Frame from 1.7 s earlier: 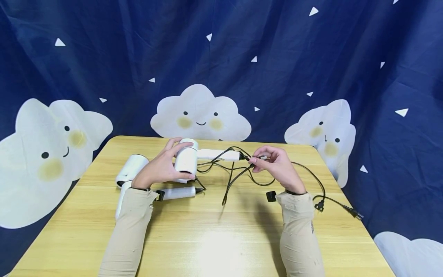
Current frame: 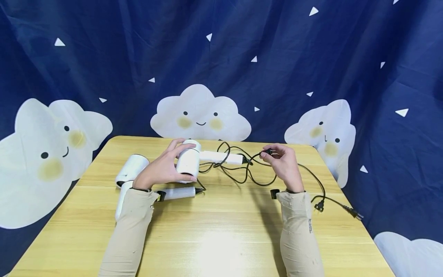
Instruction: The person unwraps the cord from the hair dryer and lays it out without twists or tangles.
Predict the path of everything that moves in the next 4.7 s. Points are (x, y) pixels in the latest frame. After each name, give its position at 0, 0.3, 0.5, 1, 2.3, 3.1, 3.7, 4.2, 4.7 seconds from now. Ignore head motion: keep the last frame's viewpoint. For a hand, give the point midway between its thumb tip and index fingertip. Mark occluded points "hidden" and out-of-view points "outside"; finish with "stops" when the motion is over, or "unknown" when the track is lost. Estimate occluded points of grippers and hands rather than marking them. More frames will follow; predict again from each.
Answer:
white hair dryer: (189, 159) (189, 160) (191, 161) (192, 162) (189, 159) (187, 154) (183, 150) (181, 149) (186, 155)
black hair dryer cord with plug: (227, 159) (228, 159) (228, 161) (230, 163) (221, 158) (211, 165) (213, 174) (231, 190) (233, 164)
left hand: (195, 163) (195, 164) (197, 165) (198, 166) (195, 162) (192, 158) (187, 154) (184, 154) (190, 159)
right hand: (261, 153) (262, 148) (261, 145) (255, 145) (252, 171) (245, 183) (264, 174) (276, 154) (279, 135)

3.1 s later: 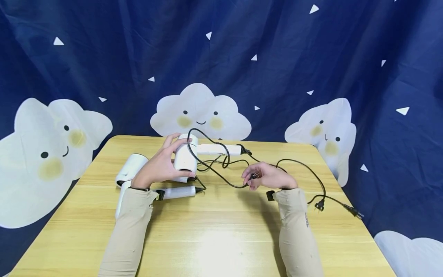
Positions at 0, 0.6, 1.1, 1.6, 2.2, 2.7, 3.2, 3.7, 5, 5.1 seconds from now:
white hair dryer: (187, 153) (183, 149) (181, 148) (186, 154) (189, 159) (178, 168) (150, 195) (135, 219) (100, 240) (98, 239)
black hair dryer cord with plug: (211, 165) (213, 173) (231, 189) (233, 164) (221, 138) (249, 142) (265, 159) (265, 174) (257, 195) (256, 194)
left hand: (192, 158) (186, 153) (184, 154) (190, 158) (194, 162) (183, 172) (156, 201) (141, 223) (107, 242) (104, 241)
right hand: (245, 183) (264, 173) (277, 153) (279, 134) (289, 132) (339, 139) (373, 145) (371, 161) (358, 186) (352, 190)

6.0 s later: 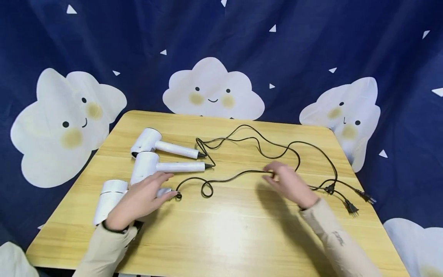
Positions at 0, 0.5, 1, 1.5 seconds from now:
black hair dryer cord with plug: (249, 172) (226, 186) (228, 193) (232, 202)
left hand: (170, 184) (183, 186) (184, 182) (177, 180)
right hand: (263, 176) (227, 187) (231, 195) (243, 203)

